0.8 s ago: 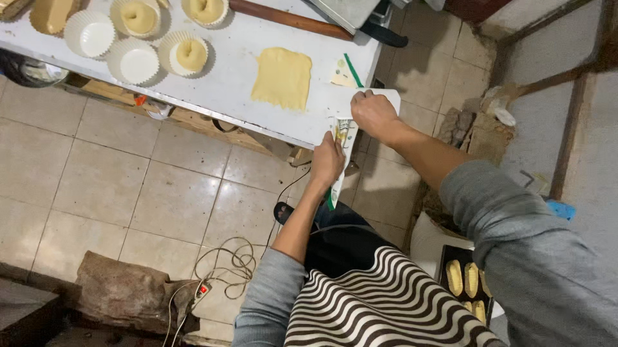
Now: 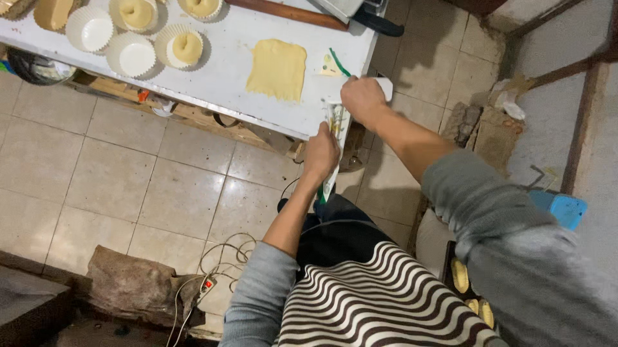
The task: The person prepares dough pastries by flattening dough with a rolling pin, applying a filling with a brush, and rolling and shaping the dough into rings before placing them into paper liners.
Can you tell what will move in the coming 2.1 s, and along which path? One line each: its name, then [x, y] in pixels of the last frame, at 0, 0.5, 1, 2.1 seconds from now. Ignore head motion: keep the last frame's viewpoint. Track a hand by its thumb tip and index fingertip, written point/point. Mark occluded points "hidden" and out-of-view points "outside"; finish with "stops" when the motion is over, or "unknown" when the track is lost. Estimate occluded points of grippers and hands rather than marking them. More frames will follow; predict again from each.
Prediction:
white and green Mero filling bag: [335, 126] [336, 127] [326, 132] [290, 151]
white plastic dough scraper: [360, 91] [355, 92] [367, 105] [351, 53]
left hand: [333, 139]/[331, 138] [336, 140]/[334, 138] [323, 147]/[318, 152] [277, 170]/[283, 166]
right hand: [349, 95]/[354, 93] [343, 99]/[351, 97] [369, 115]/[368, 105] [344, 84]/[352, 49]

